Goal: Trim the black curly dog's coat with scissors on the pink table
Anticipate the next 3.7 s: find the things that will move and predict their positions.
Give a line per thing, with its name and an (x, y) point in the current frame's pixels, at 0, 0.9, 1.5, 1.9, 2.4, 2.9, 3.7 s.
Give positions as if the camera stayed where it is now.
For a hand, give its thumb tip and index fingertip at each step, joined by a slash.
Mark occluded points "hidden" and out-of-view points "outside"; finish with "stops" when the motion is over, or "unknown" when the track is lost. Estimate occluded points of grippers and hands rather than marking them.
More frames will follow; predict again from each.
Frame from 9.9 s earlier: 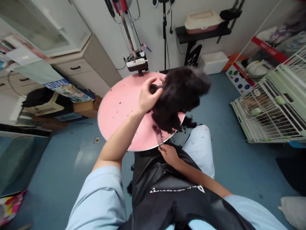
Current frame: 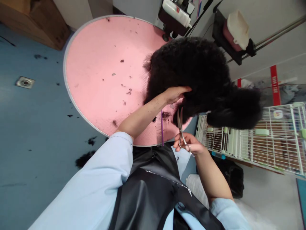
curved silver scissors: (181, 131) (173, 122) (168, 128) (170, 130) (172, 126) (171, 125) (171, 123)
right hand: (185, 148)/(174, 139) (169, 135)/(166, 128) (166, 137)/(164, 130) (167, 141)/(164, 133) (168, 137)/(166, 129) (166, 137)/(165, 129) (166, 132)/(165, 126)

